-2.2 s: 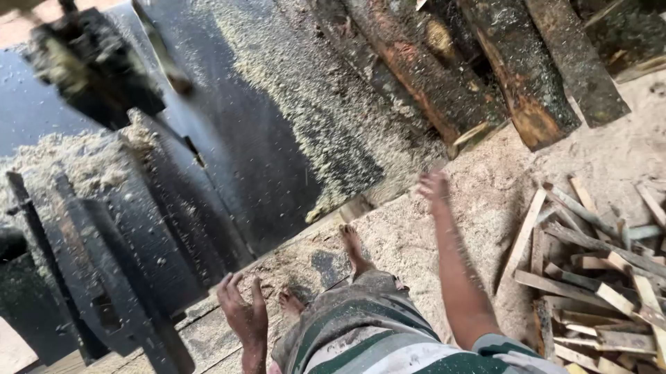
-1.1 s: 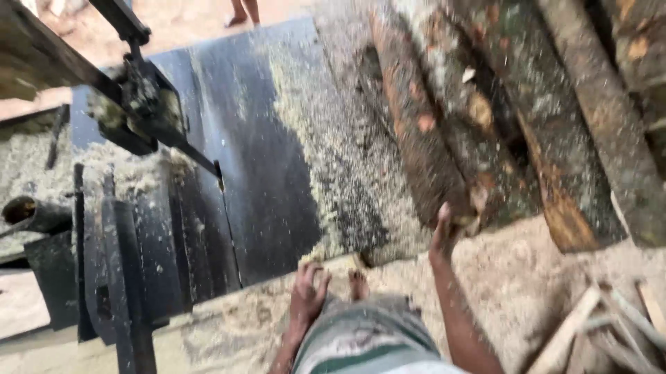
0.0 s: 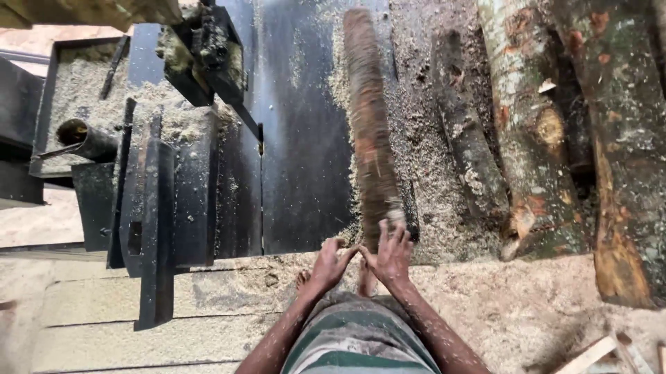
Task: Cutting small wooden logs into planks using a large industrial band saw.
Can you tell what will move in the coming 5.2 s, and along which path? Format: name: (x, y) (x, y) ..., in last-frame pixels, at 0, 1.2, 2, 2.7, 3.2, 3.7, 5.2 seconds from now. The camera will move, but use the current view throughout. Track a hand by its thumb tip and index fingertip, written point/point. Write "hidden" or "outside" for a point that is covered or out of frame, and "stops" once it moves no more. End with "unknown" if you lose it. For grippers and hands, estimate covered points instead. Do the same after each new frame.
reddish-brown bark log: (371, 130) (353, 133) (258, 297) (255, 259) (260, 200) (260, 171) (278, 136)
left hand: (356, 249)/(342, 242) (345, 229)/(346, 235) outside outside/(268, 370) (268, 345)/(251, 310) (273, 287)/(276, 273) (246, 300)/(247, 303)
right hand: (358, 249)/(388, 219) (339, 240)/(370, 226) outside (262, 360)/(275, 341) (264, 308)/(277, 296) (260, 245)/(285, 245) (294, 129)/(300, 125)

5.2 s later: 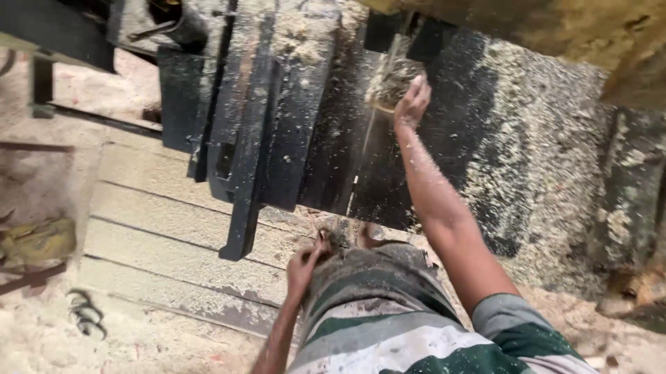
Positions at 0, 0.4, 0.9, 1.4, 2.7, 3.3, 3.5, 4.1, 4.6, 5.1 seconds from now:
reddish-brown bark log: (395, 79) (427, 22) (427, 22) (427, 22) (359, 231) (373, 166) (384, 132) (392, 92) (396, 59) (405, 60)
left hand: (318, 251)/(314, 250) (291, 291)/(291, 292) (300, 318)/(292, 306) (332, 244)/(329, 238) (328, 369)/(322, 321) (345, 301)/(334, 257) (362, 281)/(335, 231) (382, 198)/(351, 159) (394, 136)/(357, 108) (299, 256)/(297, 261)
right hand: (420, 77)/(423, 70) (458, 61)/(467, 59) (502, 285)/(541, 307) (470, 294)/(478, 295) (335, 339)/(359, 312) (352, 271)/(373, 253) (357, 247)/(382, 230) (379, 179)/(375, 156) (405, 112)/(420, 108) (420, 84)/(431, 69)

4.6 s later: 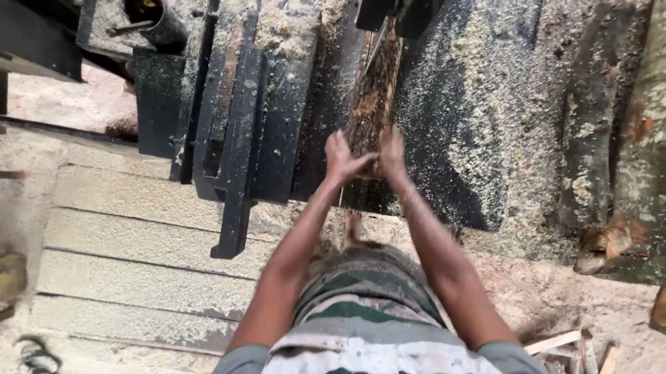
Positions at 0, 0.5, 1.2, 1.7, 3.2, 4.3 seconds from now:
reddish-brown bark log: (375, 83) (383, 84) (418, 23) (418, 23) (326, 226) (349, 65)
long dark guide bar: (242, 151) (242, 151) (238, 162) (307, 224) (315, 128) (315, 128)
left hand: (376, 155)/(338, 129) (287, 277)/(283, 283) (247, 239)/(210, 234) (301, 283)/(293, 271) (305, 317)/(309, 306) (359, 179)/(313, 131)
right hand: (385, 132)/(396, 127) (396, 105)/(405, 92) (387, 162)/(401, 142) (410, 218)/(417, 207) (325, 276)/(338, 260) (325, 131)/(366, 119)

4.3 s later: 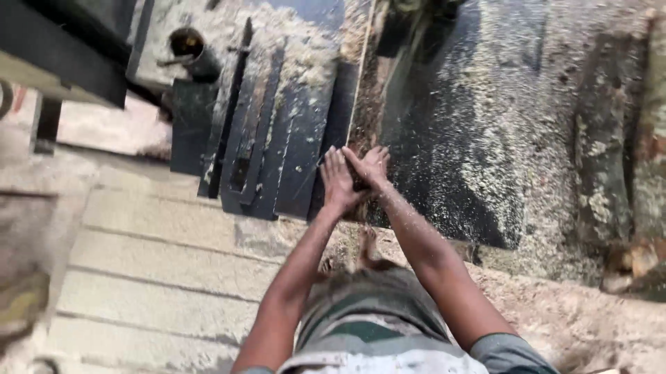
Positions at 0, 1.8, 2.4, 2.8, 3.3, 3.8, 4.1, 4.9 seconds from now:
reddish-brown bark log: (367, 93) (436, 30) (436, 30) hidden hidden hidden hidden hidden
short curved dark gray log: (601, 145) (601, 145) (520, 186) (419, 219) (377, 206) (381, 180) (384, 150) (388, 117)
left hand: (376, 194)/(335, 150) (291, 323)/(286, 322) (386, 245)/(370, 228) (398, 321)/(390, 298) (372, 315)/(369, 294) (377, 285)/(356, 260) (378, 259)/(362, 239) (387, 202)/(356, 186)
right hand: (345, 152)/(381, 142) (525, 203)/(575, 183) (468, 211)/(448, 208) (381, 295)/(406, 271) (355, 291)/(390, 267) (361, 257)/(382, 239) (356, 235)/(386, 221) (366, 178)/(388, 168)

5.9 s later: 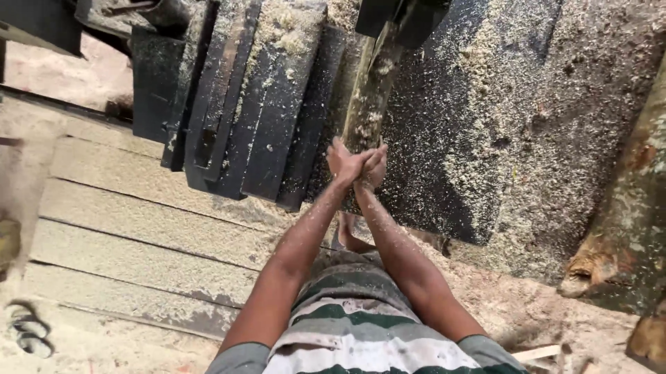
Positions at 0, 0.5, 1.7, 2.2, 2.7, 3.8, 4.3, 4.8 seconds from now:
short curved dark gray log: (373, 88) (378, 77) (418, 73) (405, 169) (346, 219) (362, 126) (356, 125) (362, 101)
left hand: (370, 147)/(336, 137) (338, 183)/(326, 177) (261, 265)/(251, 261) (352, 282)/(334, 247) (326, 331)/(317, 282) (355, 210)/(330, 161) (334, 215)/(323, 186) (328, 169)/(327, 144)
right hand: (378, 145)/(366, 153) (395, 93)/(382, 97) (477, 176)/(501, 178) (367, 218)/(417, 206) (331, 272)/(357, 253) (353, 154)/(377, 148) (355, 190)/(370, 176) (364, 143)/(377, 134)

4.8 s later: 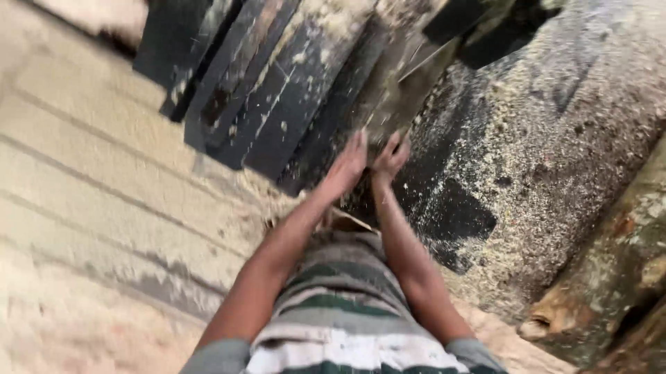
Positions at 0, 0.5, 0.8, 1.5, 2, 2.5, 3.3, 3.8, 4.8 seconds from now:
short curved dark gray log: (406, 88) (426, 46) (459, 11) (459, 11) (378, 196) (354, 141) (377, 100) (386, 55) outside
left hand: (354, 152)/(359, 125) (352, 196)/(339, 178) (323, 229)/(313, 221) (313, 268)/(309, 252) (295, 297)/(300, 274) (277, 255)/(286, 234) (315, 210)/(320, 194) (331, 130)/(332, 106) unknown
right hand: (397, 132)/(408, 126) (438, 45)/(445, 39) (455, 55)/(452, 57) (433, 151)/(455, 142) (329, 234)/(385, 234) (313, 175)/(361, 172) (324, 172)/(364, 167) (399, 200)/(419, 182) (474, 298)/(471, 290)

